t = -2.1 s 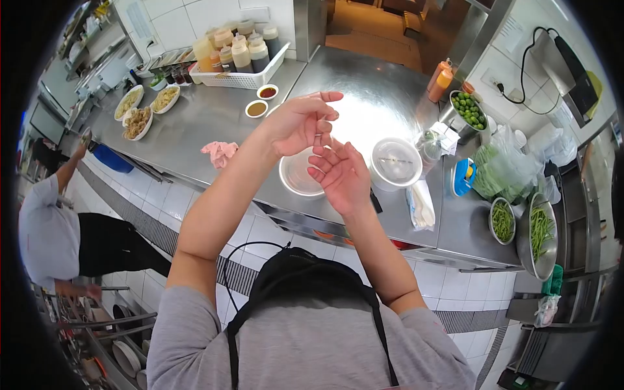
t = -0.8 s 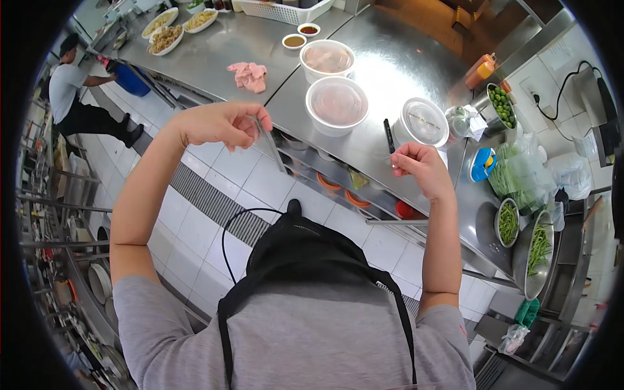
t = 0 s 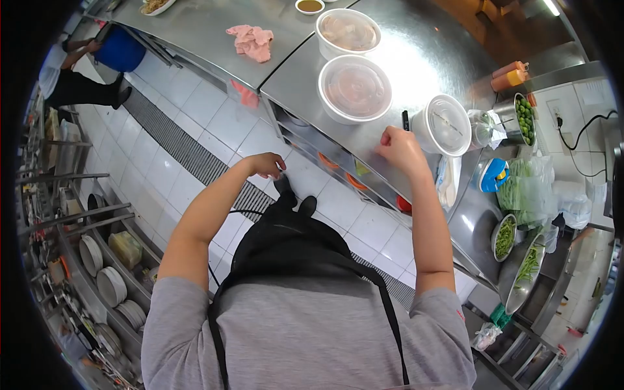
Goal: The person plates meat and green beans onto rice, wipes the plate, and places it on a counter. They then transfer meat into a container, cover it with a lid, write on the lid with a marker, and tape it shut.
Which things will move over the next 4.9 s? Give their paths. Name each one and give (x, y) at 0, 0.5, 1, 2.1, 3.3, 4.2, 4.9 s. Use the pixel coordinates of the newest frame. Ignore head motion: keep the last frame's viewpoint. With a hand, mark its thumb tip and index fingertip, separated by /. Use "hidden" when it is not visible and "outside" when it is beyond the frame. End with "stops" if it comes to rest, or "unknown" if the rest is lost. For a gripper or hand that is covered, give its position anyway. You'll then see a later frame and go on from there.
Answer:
lidded plastic tub of brown meat: (348, 34) (348, 34) (348, 23) (356, 21) (342, 19) stops
strip of clear tape: hidden hidden hidden hidden (334, 36) (357, 88) (352, 82)
left hand: (276, 176)/(282, 168) (291, 85)/(296, 84) (327, 44)/(328, 37) outside outside (282, 47)/(284, 49) (331, 39)/(348, 36)
right hand: (379, 148)/(387, 145) (394, 38)/(396, 41) (373, 25)/(379, 37) (376, 25)/(385, 34) (387, 84)/(385, 90) (399, 111)/(399, 107) (382, 88)/(382, 91)

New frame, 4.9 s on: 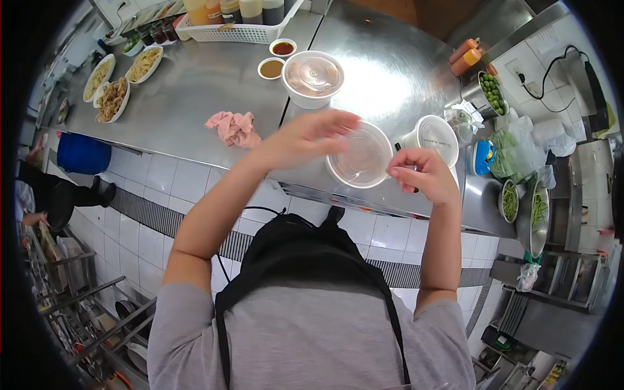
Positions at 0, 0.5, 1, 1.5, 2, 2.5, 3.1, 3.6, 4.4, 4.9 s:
lidded plastic tub of pink meat: (361, 157) (361, 157) (361, 157) (361, 157) (361, 157) (361, 157) (361, 157) (333, 155) (346, 129) (346, 129)
strip of clear tape: (369, 168) (380, 158) (370, 149) (366, 149) (341, 168) (328, 165) (333, 149) (333, 151) (348, 123) (348, 123)
left hand: (343, 139)/(352, 125) (343, 171)/(348, 173) (307, 161)/(311, 167) (302, 168)/(305, 174) (289, 175)/(293, 188) (268, 154)/(264, 163) (286, 137)/(283, 145) (298, 144)/(293, 152) (309, 188)/(301, 187) (342, 207)/(339, 193)
right hand: (396, 166)/(396, 167) (421, 133)/(421, 135) (427, 128)/(428, 130) (429, 131)/(428, 134) (388, 147)/(388, 150) (376, 167)/(373, 165) (381, 163)/(386, 157) (365, 160)/(367, 157) (406, 192)/(402, 195) (388, 198)/(389, 190)

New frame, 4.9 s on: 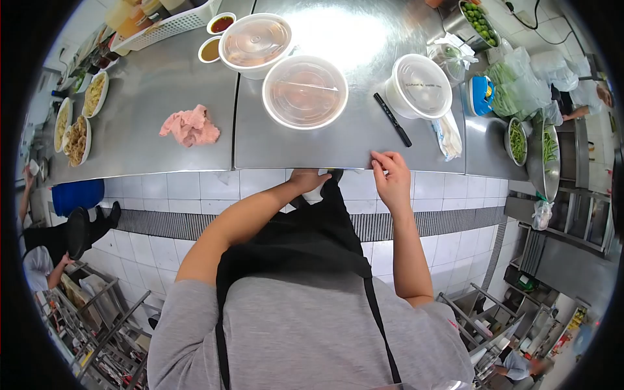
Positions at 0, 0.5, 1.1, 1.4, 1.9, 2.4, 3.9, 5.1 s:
lidded plastic tub of brown meat: (255, 44) (255, 44) (255, 44) (255, 44) (248, 55) (270, 116) (285, 114) (286, 125)
strip of clear tape: hidden hidden hidden (192, 143) (244, 121) (255, 125) (287, 114) hidden
left hand: (329, 176)/(323, 161) (299, 206)/(298, 199) (206, 129)/(206, 132) (181, 195)/(182, 197) (203, 191)/(208, 183) (189, 149)/(191, 146) (255, 123)/(247, 118) (269, 83)/(274, 82)
right hand: (375, 161)/(374, 152) (370, 163)/(370, 162) (288, 14)/(285, 17) (218, 85)/(222, 78) (273, 86)/(271, 79) (326, 108)/(325, 109) (316, 123)/(315, 122) (289, 75)/(293, 84)

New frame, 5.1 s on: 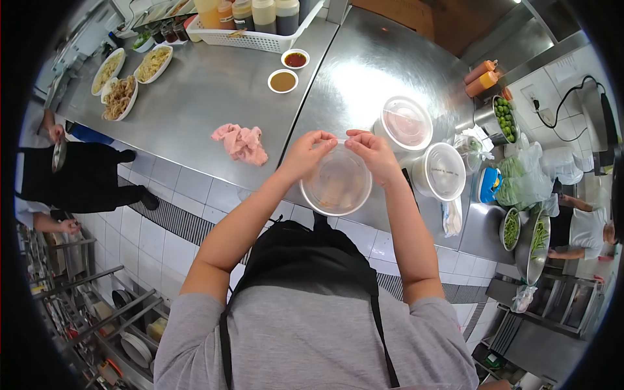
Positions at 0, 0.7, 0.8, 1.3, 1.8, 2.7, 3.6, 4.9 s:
lidded plastic tub of brown meat: (336, 178) (334, 174) (335, 170) (334, 167) (335, 165) (314, 172) (335, 174) (336, 182)
black marker: (407, 177) (407, 177) (407, 177) (407, 177) (407, 177) (379, 230) (374, 165) (367, 176)
left hand: (330, 137)/(332, 136) (331, 134)/(339, 133) (328, 129)/(336, 124) (322, 124)/(330, 124) (288, 146)/(314, 135) (345, 244)/(338, 228) (310, 161)/(300, 177) (312, 171)/(303, 188)
right hand: (350, 138)/(347, 145) (355, 134)/(344, 137) (359, 132)/(350, 132) (364, 135)/(355, 132) (389, 160)/(362, 140) (355, 217)/(360, 224) (346, 145)/(354, 163) (340, 161)/(350, 176)

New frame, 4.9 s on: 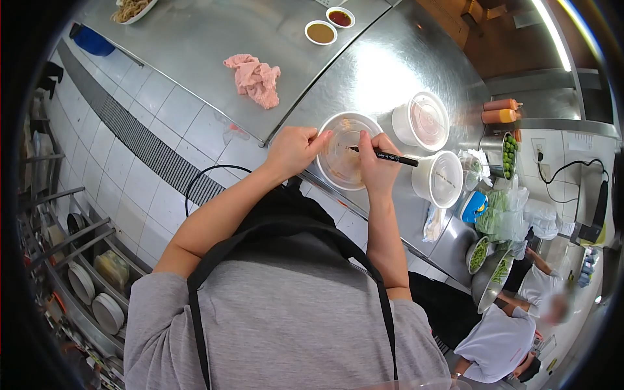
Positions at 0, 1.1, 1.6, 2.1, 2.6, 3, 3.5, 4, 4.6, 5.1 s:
lidded plastic tub of pink meat: (423, 122) (423, 122) (423, 122) (423, 122) (423, 122) (423, 122) (423, 122) (425, 120) (379, 160) (371, 165)
lidded plastic tub of brown meat: (349, 151) (349, 151) (349, 150) (349, 150) (349, 151) (350, 151) (350, 151) (350, 151) (330, 83) (330, 83)
black marker: (386, 156) (387, 156) (385, 155) (389, 158) (389, 159) (394, 161) (391, 160) (425, 178) (358, 204) (412, 185)
left hand: (329, 132)/(311, 146) (327, 132)/(311, 144) (327, 132)/(311, 144) (328, 132)/(313, 145) (328, 132)/(311, 145) (328, 132)/(311, 145) (328, 132)/(311, 145) (334, 164)/(312, 190) (323, 117)/(309, 141) (362, 149)/(362, 141)
right hand: (363, 132)/(368, 150) (368, 132)/(372, 151) (368, 133)/(373, 151) (369, 135)/(373, 152) (372, 135)/(377, 153) (376, 136)/(383, 156) (375, 137)/(381, 157) (418, 139)/(414, 138) (359, 186)/(371, 174) (419, 168)/(420, 159)

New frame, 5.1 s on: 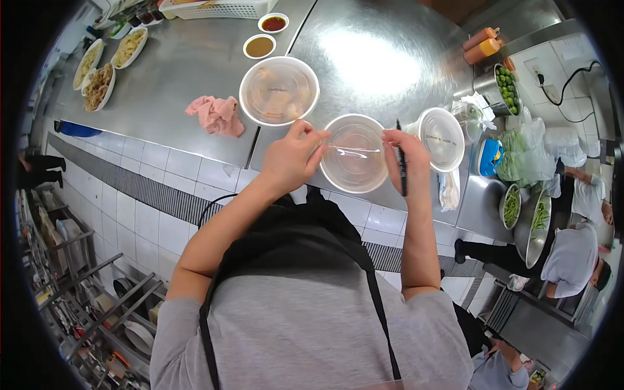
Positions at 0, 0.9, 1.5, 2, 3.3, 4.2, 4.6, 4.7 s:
lidded plastic tub of pink meat: (355, 153) (355, 162) (352, 168) (355, 174) (356, 178) (374, 145) stops
black marker: (401, 159) (397, 164) (398, 173) (399, 173) (394, 171) (373, 200) stops
strip of clear tape: (355, 151) (356, 159) (359, 169) (359, 172) (355, 182) (367, 175) stops
left hand: (324, 144)/(322, 136) (331, 153)/(328, 151) (349, 153)/(341, 152) (333, 172)/(333, 169) (329, 183)/(328, 181) (363, 175)/(362, 169) stops
right hand: (393, 141)/(390, 131) (383, 161)/(386, 147) (385, 163)/(391, 157) (385, 161)/(391, 155) (384, 159)/(390, 155) (371, 180)/(379, 178) stops

